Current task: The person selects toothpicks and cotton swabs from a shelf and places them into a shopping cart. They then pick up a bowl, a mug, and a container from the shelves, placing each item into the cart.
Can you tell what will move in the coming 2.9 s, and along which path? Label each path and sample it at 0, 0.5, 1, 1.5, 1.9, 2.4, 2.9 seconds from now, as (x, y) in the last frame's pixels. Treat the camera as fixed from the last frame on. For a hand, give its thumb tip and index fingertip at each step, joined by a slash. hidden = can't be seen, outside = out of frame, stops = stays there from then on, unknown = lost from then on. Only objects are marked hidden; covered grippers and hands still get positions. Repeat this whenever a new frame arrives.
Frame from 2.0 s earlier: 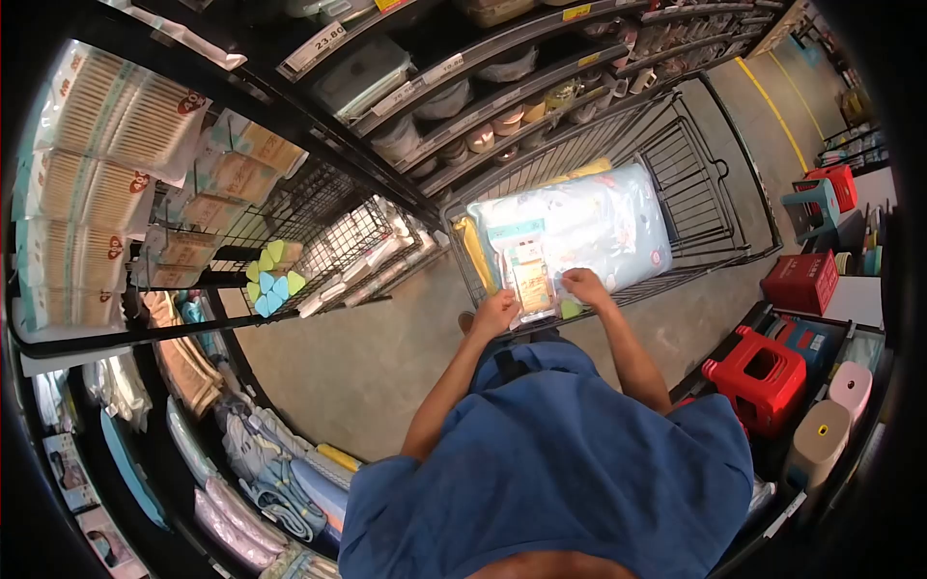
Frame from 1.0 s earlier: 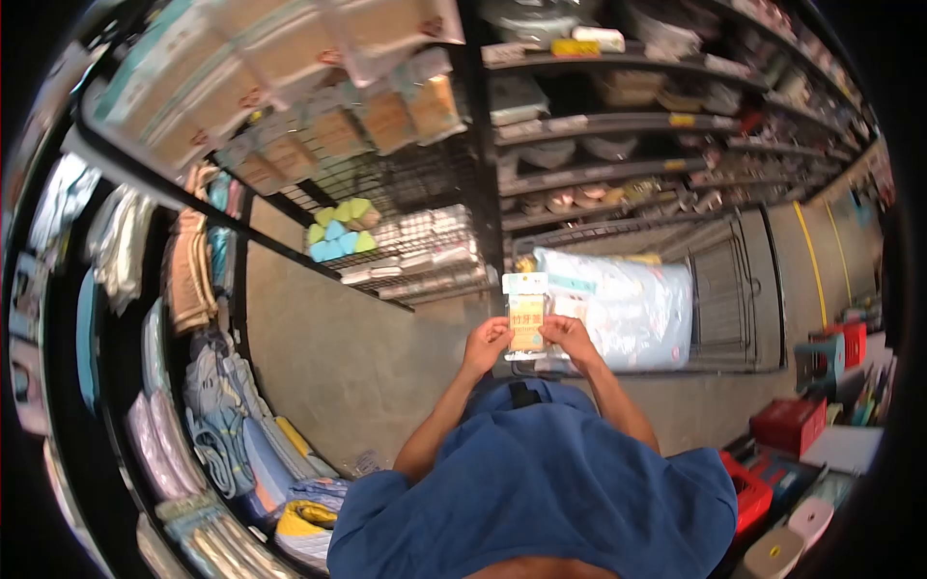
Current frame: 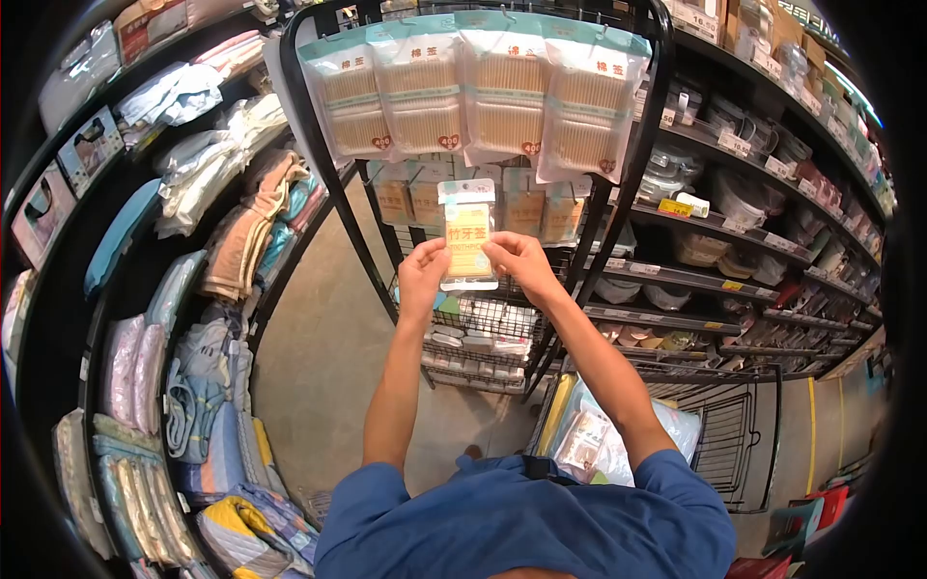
flat pack of bamboo toothpicks: (466, 236) (472, 221) (478, 205) (478, 205) (478, 205) (478, 205) hidden
bag of cotton swabs: (585, 441) (585, 441) (585, 441) (585, 441) (581, 438) (576, 382) (432, 127)
left hand: (448, 253)/(449, 243) (453, 225)/(454, 222) (446, 374)/(443, 370) (565, 437)/(565, 429) (576, 454)/(577, 449) (550, 419)/(545, 401) (404, 189)/(403, 177)
right hand: (488, 244)/(481, 248) (488, 223)/(484, 230) (601, 371)/(600, 367) (606, 452)/(610, 453) (583, 448)/(591, 452) (585, 416)/(586, 395) (475, 161)/(465, 141)

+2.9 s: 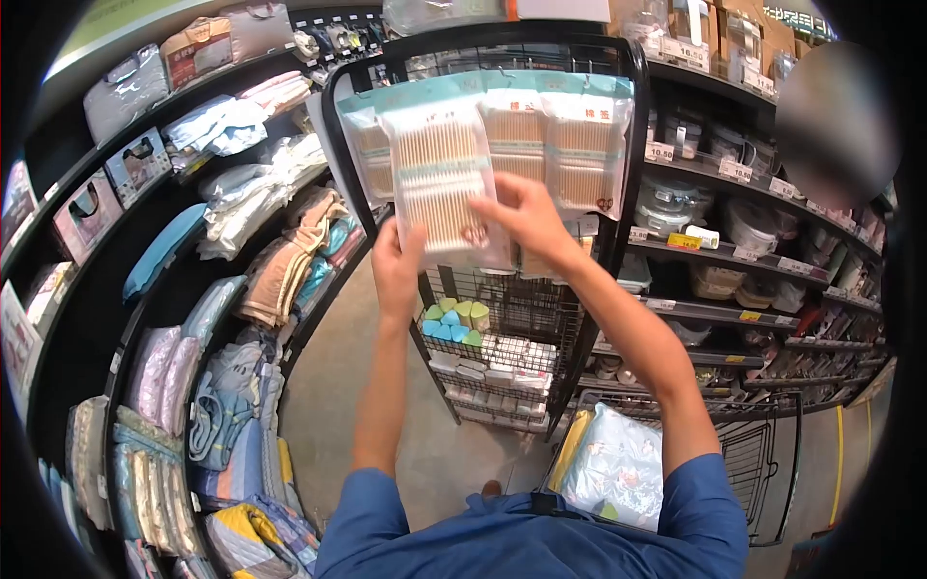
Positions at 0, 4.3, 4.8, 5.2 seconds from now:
bag of cotton swabs: (443, 177) (464, 154) stops

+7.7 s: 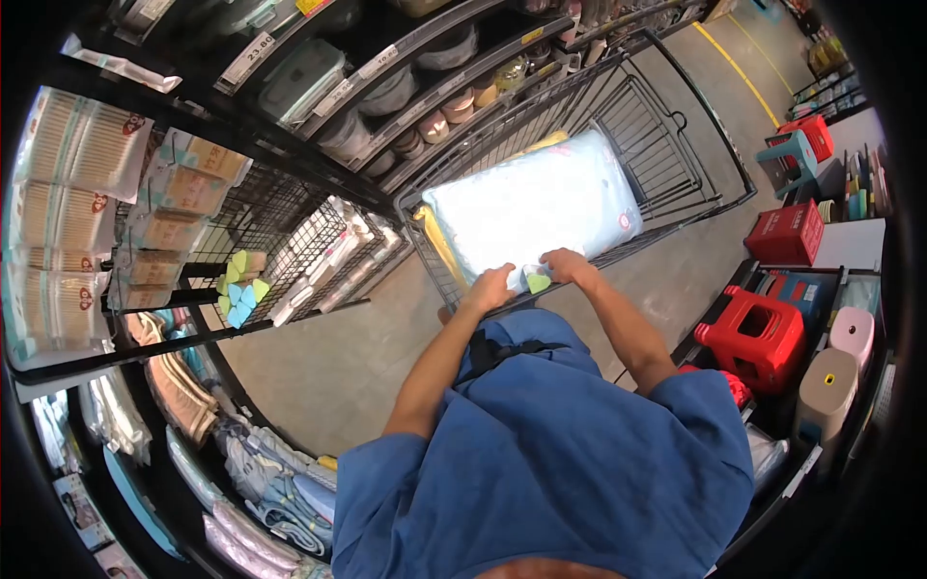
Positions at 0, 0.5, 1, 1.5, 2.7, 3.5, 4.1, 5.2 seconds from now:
green-lidded toothpick holder: (536, 279) (521, 257) (425, 257) (253, 255) (262, 289) stops
left hand: (515, 292)/(513, 268) (522, 278)/(513, 262) (429, 280)/(417, 270) (265, 272)/(250, 265) (400, 346)/(402, 348) (442, 314)/(438, 316) (456, 316)/(455, 310) (267, 321)/(261, 316)
right hand: (553, 276)/(542, 262) (524, 275)/(523, 262) (438, 274)/(432, 265) (271, 265)/(268, 250) (419, 264)/(425, 258) (527, 293)/(531, 292) (521, 289)/(525, 287) (292, 283)/(293, 272)

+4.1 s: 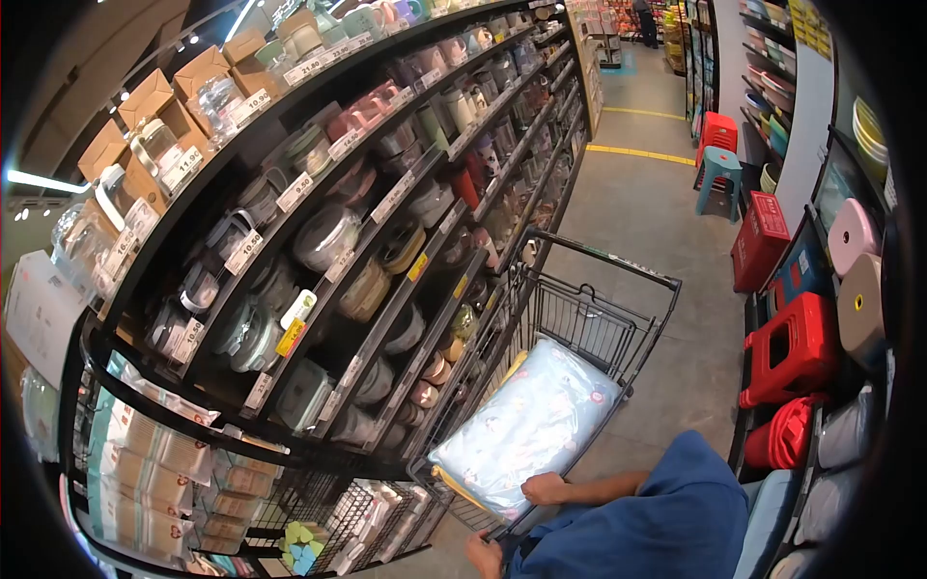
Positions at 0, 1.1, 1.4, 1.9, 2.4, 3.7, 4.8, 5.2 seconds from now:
green-lidded toothpick holder: (318, 546) (318, 546) (318, 546) (313, 544) (312, 542) (496, 487) (480, 532) (480, 532)
left hand: (485, 537)/(483, 532) (327, 567)/(322, 564) (314, 562)/(309, 559) (317, 554)/(313, 553) (321, 545)/(322, 548) (510, 491)/(504, 482) (398, 540)/(391, 530) (253, 527)/(237, 521)
right hand: (528, 498)/(534, 494) (339, 540)/(338, 533) (316, 540)/(318, 533) (325, 547)/(332, 538) (325, 545)/(333, 540) (505, 494)/(518, 484) (477, 483)/(480, 477) (282, 529)/(272, 514)

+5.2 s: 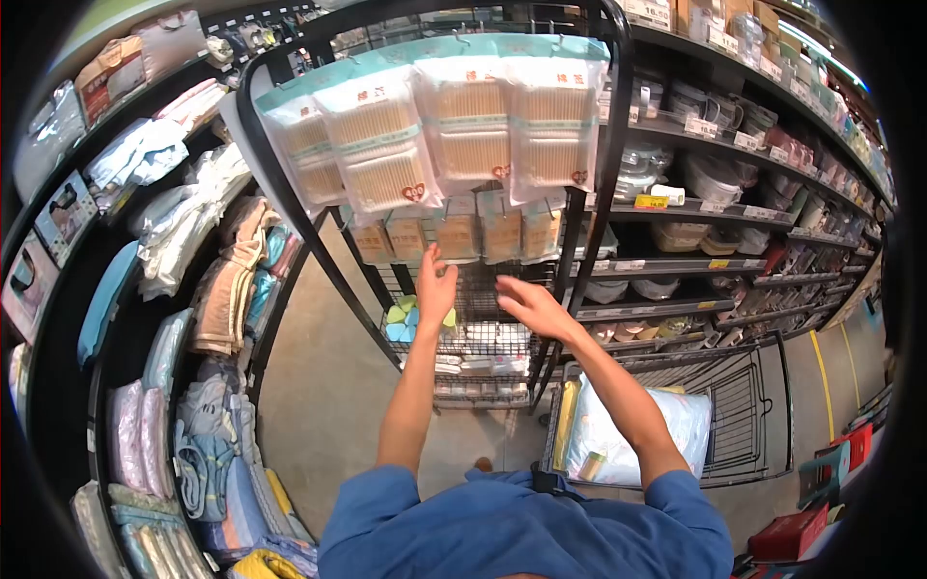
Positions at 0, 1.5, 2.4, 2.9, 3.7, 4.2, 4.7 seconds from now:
flat pack of bamboo toothpicks: (456, 234) (604, 386) (610, 417) (610, 417) (610, 417) hidden hidden
bag of cotton swabs: (377, 142) (377, 142) (377, 142) (377, 142) (362, 128) (563, 267) (624, 402)
left hand: (457, 268)/(442, 248) (589, 417)/(585, 387) (539, 436)/(540, 425) (447, 269)/(431, 241) (359, 196)/(340, 173) (559, 362)/(541, 322) (609, 437)/(612, 414)
right hand: (505, 301)/(504, 281) (600, 414)/(616, 395) (646, 446)/(644, 443) (590, 316)/(576, 290) (393, 216)/(400, 166) (594, 363)/(616, 315) (614, 441)/(618, 434)

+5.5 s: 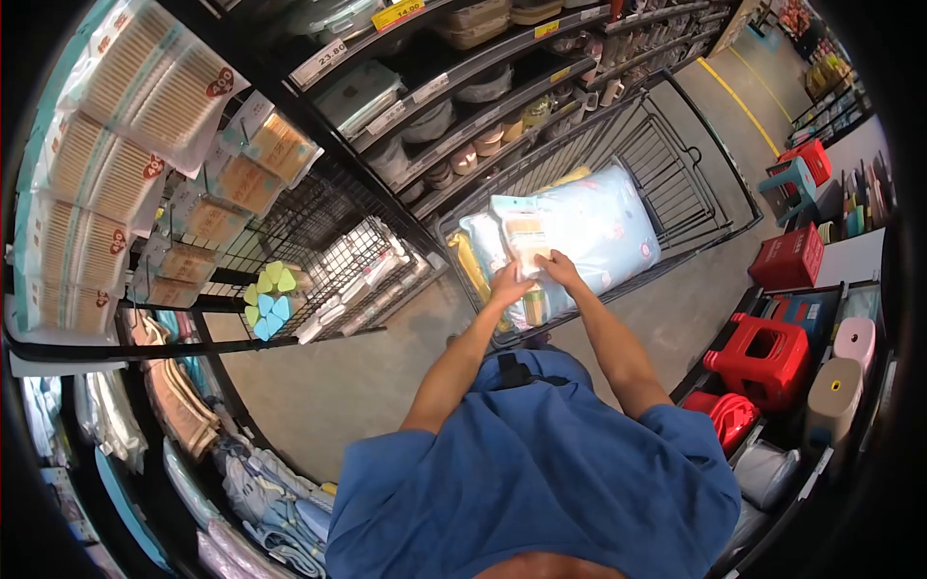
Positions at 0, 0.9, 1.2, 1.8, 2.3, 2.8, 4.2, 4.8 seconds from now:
bag of cotton swabs: (524, 234) (550, 231) (548, 235) (518, 234) stops
small white plastic box: hidden hidden hidden (389, 269) (389, 269) (386, 273) (529, 257) (529, 257)
black wire shopping cart: (605, 206) (605, 206) (605, 206) (605, 206) (605, 206) (605, 206) (605, 206) (594, 221)
left hand: (533, 283)/(522, 261) (537, 271)/(530, 263) (550, 276)/(540, 248) (463, 334)/(461, 325) (370, 298)/(355, 291) (390, 291)/(373, 280) (475, 315)/(460, 296) (489, 320)/(468, 314)
right hand: (539, 257)/(547, 255) (548, 256)/(547, 257) (545, 254)/(545, 255) (528, 269)/(542, 243) (407, 274)/(405, 251) (396, 285)/(396, 260) (606, 283)/(611, 276) (593, 299)/(599, 299)

